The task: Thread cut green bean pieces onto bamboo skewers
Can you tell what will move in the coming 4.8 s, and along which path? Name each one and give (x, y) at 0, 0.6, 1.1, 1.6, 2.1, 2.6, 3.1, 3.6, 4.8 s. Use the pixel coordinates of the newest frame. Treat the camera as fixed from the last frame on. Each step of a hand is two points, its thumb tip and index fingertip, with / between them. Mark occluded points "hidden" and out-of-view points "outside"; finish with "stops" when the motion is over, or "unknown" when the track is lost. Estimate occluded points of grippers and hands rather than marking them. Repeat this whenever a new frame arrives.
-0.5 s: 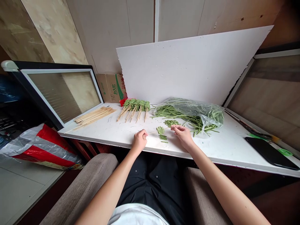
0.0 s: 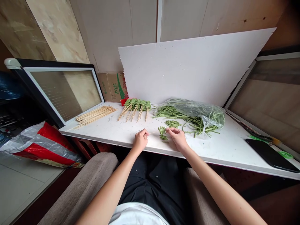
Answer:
cut green bean piece: hidden (163, 135) (163, 135) (171, 128) (177, 126) (174, 126) stops
right hand: (166, 128)/(167, 132) (163, 135)/(163, 135) (162, 135)/(163, 136) (172, 127)/(170, 128) (178, 124)/(176, 124) stops

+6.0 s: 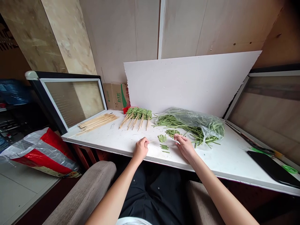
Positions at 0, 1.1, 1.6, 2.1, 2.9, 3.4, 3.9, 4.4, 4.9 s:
cut green bean piece: (174, 137) (165, 140) (166, 139) (166, 137) hidden hidden hidden hidden hidden
cut green bean piece: hidden hidden (164, 146) (163, 146) (172, 139) (176, 138) stops
right hand: (176, 135)/(174, 136) (173, 136)/(174, 141) (169, 137)/(167, 139) (163, 145)/(163, 146) (172, 137)/(171, 139) (177, 134)/(175, 137) stops

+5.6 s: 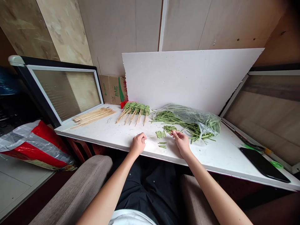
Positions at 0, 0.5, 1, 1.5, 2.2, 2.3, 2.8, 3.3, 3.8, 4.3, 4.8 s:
right hand: (173, 131)/(171, 133) (173, 131)/(171, 135) (171, 131)/(171, 136) (171, 131)/(170, 135) (173, 131)/(171, 132) (172, 132)/(171, 132) (172, 132)/(171, 132) (172, 132)/(170, 132) (172, 132)/(171, 134) (168, 134)/(167, 135) (167, 135)/(166, 135)

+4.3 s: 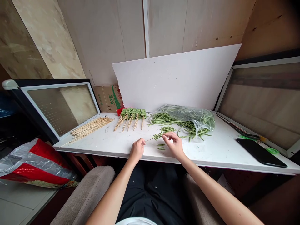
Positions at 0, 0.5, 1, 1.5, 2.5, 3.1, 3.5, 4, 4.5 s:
cut green bean piece: (161, 144) (161, 144) (161, 144) (161, 144) (171, 134) stops
right hand: (163, 136)/(163, 137) (163, 137)/(162, 137) (163, 137)/(163, 136) (164, 138)/(162, 132) (171, 133)/(170, 133) (170, 133)/(169, 135) stops

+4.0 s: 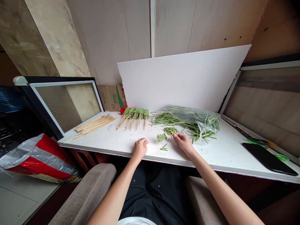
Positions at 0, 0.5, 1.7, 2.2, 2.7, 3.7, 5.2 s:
cut green bean piece: (165, 146) (165, 146) (165, 146) (165, 146) (165, 146) (165, 146) (173, 136)

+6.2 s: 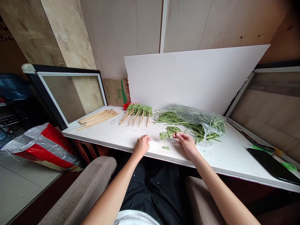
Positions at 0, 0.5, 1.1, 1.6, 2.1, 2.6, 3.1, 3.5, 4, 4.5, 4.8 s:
cut green bean piece: (165, 147) (165, 147) (165, 147) (165, 147) (165, 147) (165, 147) (165, 147) (166, 146) (171, 139) (180, 135) (178, 136)
right hand: (177, 133)/(175, 134) (178, 133)/(175, 136) (178, 133)/(176, 134) (176, 134)/(176, 136) (173, 136)/(173, 138) (172, 136)/(171, 138) (171, 136)/(170, 138) (166, 148)/(164, 147) (170, 140)/(169, 140) (182, 133)/(181, 134) (179, 134)/(179, 135)

